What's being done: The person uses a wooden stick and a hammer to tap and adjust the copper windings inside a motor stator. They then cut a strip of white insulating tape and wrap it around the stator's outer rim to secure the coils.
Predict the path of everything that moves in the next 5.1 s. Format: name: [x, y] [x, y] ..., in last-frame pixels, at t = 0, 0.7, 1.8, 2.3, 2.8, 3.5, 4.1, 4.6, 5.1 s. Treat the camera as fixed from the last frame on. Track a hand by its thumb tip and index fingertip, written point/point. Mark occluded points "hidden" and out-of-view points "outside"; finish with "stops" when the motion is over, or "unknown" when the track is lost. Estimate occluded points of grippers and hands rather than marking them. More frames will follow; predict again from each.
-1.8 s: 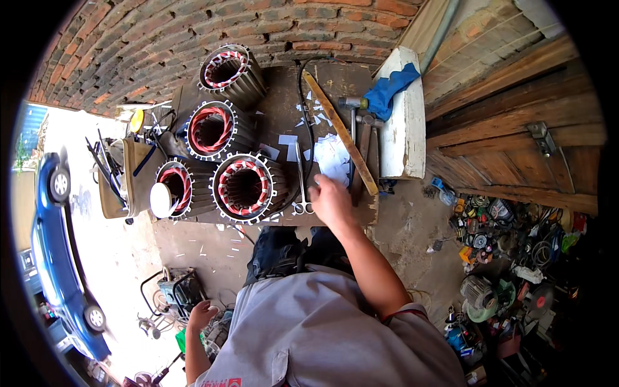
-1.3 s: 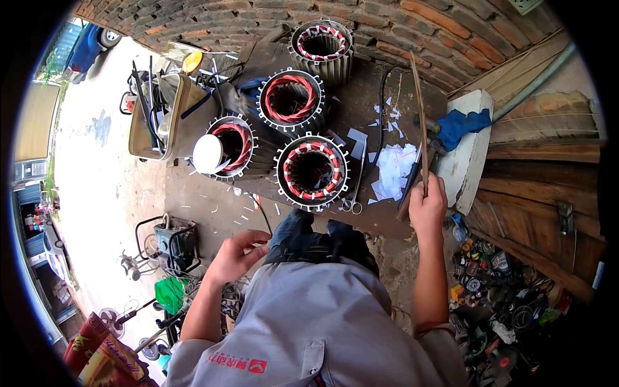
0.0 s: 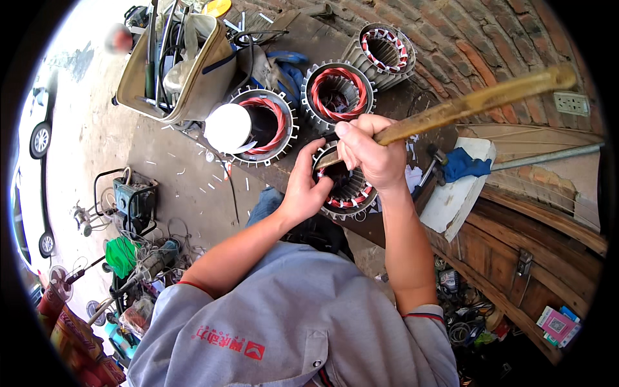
flat wooden stick: [426, 120] [420, 163] [445, 204] [451, 185] [440, 227] [428, 248] [422, 270] [447, 252] [450, 242]
right hand: [343, 126]/[363, 150] [413, 131]/[409, 158] [429, 167]/[414, 192] [426, 148]/[415, 175] [442, 192]/[415, 209] [419, 205]/[398, 220] [408, 230]/[394, 230] [424, 211]/[399, 229] [417, 203]/[400, 224]

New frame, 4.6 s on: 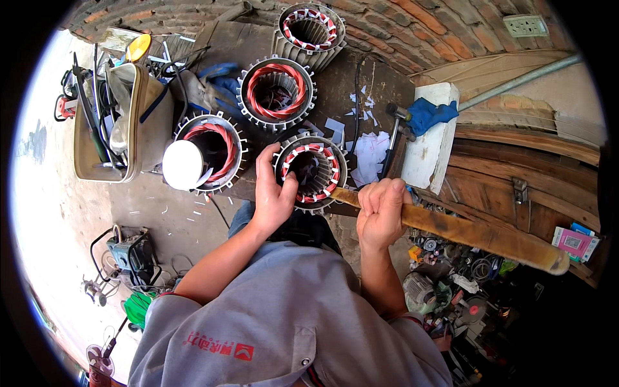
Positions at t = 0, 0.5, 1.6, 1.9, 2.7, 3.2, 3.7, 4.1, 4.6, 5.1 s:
flat wooden stick: [430, 221] [431, 209] [382, 247] [360, 259] [347, 269] [230, 146] [211, 249] [247, 262] [239, 264] [290, 256]
mallet with yellow tip: [394, 137] [394, 137] [394, 137] [394, 137] [394, 137] [394, 137] [394, 137] [391, 143] [406, 185] [349, 215]
left hand: [288, 174]/[277, 147] [285, 173]/[275, 145] [285, 167]/[279, 148] [284, 166]/[279, 147] [281, 167]/[279, 147] [294, 176]/[285, 136] [208, 276]/[224, 254] [244, 278]/[245, 264] [259, 268]/[247, 262] [316, 238]/[294, 253]
right hand: [397, 183]/[378, 207] [387, 177]/[376, 202] [361, 256]/[345, 243] [347, 277]/[332, 248] [348, 271]/[336, 266] [249, 192]/[265, 162] [379, 160]/[394, 153] [379, 150]/[391, 149] [384, 194]/[382, 182] [339, 235]/[341, 200]

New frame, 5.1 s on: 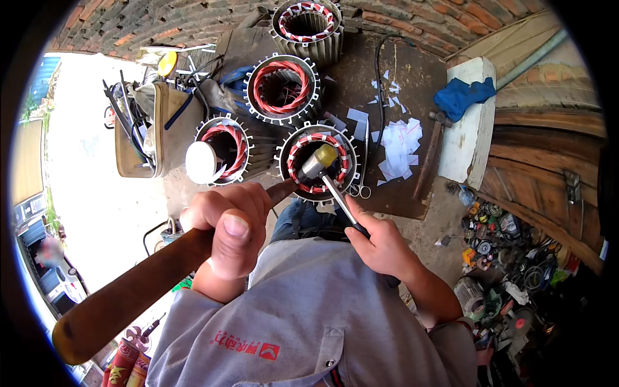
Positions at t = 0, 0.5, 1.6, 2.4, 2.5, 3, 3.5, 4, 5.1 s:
flat wooden stick: [215, 235] [213, 252] [259, 281] [205, 299] [248, 214] [268, 168] [216, 189] [211, 264] [230, 269]
mallet with yellow tip: [346, 209] [362, 196] [371, 167] [374, 115] [367, 120] [378, 158] [402, 183] [378, 208] [374, 186]
left hand: [225, 220]/[237, 236] [211, 237]/[228, 251] [237, 272]/[266, 276] [208, 265]/[223, 255] [268, 222]/[266, 217] [291, 190]/[294, 185] [238, 181]/[247, 187] [189, 257]/[219, 269] [222, 232]/[245, 259]
right hand: [351, 231]/[354, 193] [372, 214]/[364, 173] [394, 172]/[364, 147] [375, 147]/[385, 141] [362, 142]/[371, 139] [363, 167]/[365, 168] [385, 199]/[392, 195] [381, 219]/[372, 193] [380, 196]/[366, 160]

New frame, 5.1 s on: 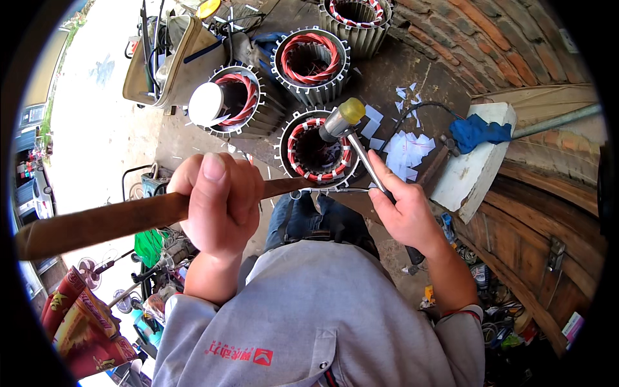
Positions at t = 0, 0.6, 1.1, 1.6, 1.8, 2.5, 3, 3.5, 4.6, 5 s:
flat wooden stick: [198, 203] [208, 228] [226, 249] [224, 248] [222, 246] [225, 243] [229, 242] [228, 238] [179, 169] [173, 132]
mallet with yellow tip: [374, 177] [373, 180] [376, 157] [362, 138] [367, 146] [386, 148] [387, 122] [388, 123] [428, 136] [385, 129]
left hand: [207, 157]/[219, 200] [200, 202]/[227, 230] [204, 261]/[246, 255] [213, 258]/[248, 257] [213, 253]/[246, 255] [221, 248]/[243, 253] [224, 251]/[244, 256] [210, 245]/[243, 251] [119, 135]/[144, 171] [222, 128]/[217, 142]
right hand: [373, 195]/[371, 154] [375, 194]/[364, 173] [396, 156]/[364, 139] [401, 138]/[359, 131] [403, 142]/[365, 133] [400, 167]/[365, 150] [404, 137]/[370, 131] [406, 128]/[367, 123] [419, 141]/[422, 137] [381, 136]/[385, 133]

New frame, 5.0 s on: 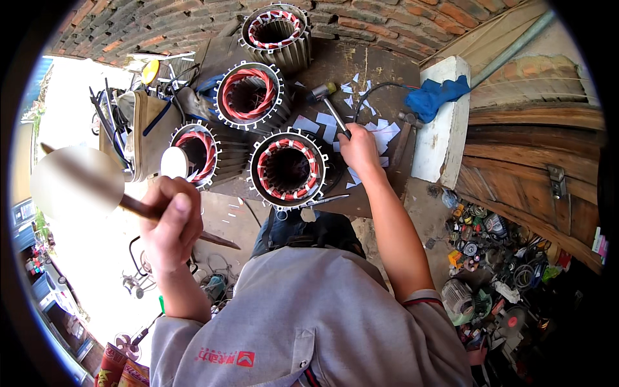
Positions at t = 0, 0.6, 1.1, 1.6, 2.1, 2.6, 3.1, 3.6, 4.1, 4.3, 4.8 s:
flat wooden stick: [150, 213] [269, 171] [293, 181] [302, 166] [382, 155] [337, 139] [400, 100] [394, 80] [381, 71] [399, 75] [408, 51]
mallet with yellow tip: [343, 128] [406, 171] [390, 183] stops
motor stator with red windings and white tabs: [289, 169] [289, 169] [289, 169] [289, 169] [286, 167] [286, 153] [330, 97] [347, 44] [348, 46] [334, 53] [342, 54]
black cable: [363, 99] [363, 99] [363, 99] [363, 99] [363, 99] [363, 99] [363, 99] [363, 99] [336, 130] [350, 117] [361, 88]
left hand: [184, 197]/[186, 207] [308, 201]/[293, 200] [347, 206]/[331, 209] [350, 156]/[357, 168] [292, 210]/[290, 183] [294, 201]/[287, 181] [339, 149]/[328, 116] [344, 73]/[341, 47] [347, 76]/[345, 51] [335, 90]/[333, 65] [372, 139]/[369, 106]
right hand: [343, 135]/[346, 131] [398, 183]/[404, 180] [381, 195]/[392, 190] [349, 231]/[356, 212] [350, 201]/[353, 203] [294, 206]/[310, 191] [333, 156]/[345, 161] [365, 90]/[370, 91] [361, 99]/[370, 98] [369, 92]/[375, 94] [382, 60]/[387, 63]

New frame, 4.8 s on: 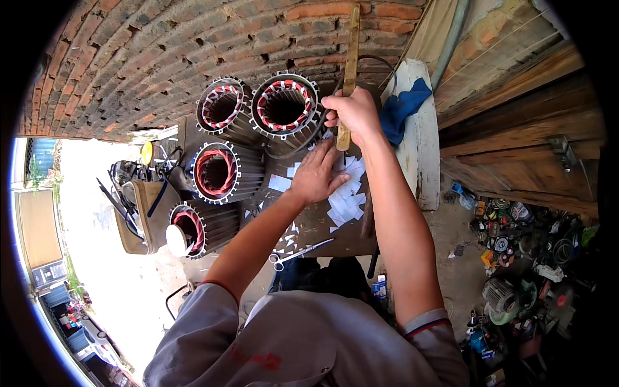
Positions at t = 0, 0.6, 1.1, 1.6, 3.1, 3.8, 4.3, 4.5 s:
flat wooden stick: [349, 79] [357, 90] [352, 88] [356, 95] [353, 109] [356, 120] [346, 128] [342, 129]
black cable: [314, 135] [320, 152] [324, 148] [330, 151] [339, 156] [334, 162] stops
white insulating paper pieces: [294, 172] [303, 171] [350, 166] [355, 172] [323, 195] [319, 198] stops
left hand: [346, 177]/[336, 146] [320, 188]/[291, 164] [356, 175]/[339, 143] [347, 161]/[336, 138] [323, 207]/[311, 189] [312, 197]/[309, 193] [306, 201]/[305, 193] [310, 206]/[311, 195]
right hand: [326, 100]/[333, 100] [339, 114]/[345, 112] [339, 114]/[345, 113] [343, 119]/[349, 115] [346, 129]/[346, 133] [347, 130]/[355, 135] [339, 146]/[351, 142] [342, 157]/[356, 148]

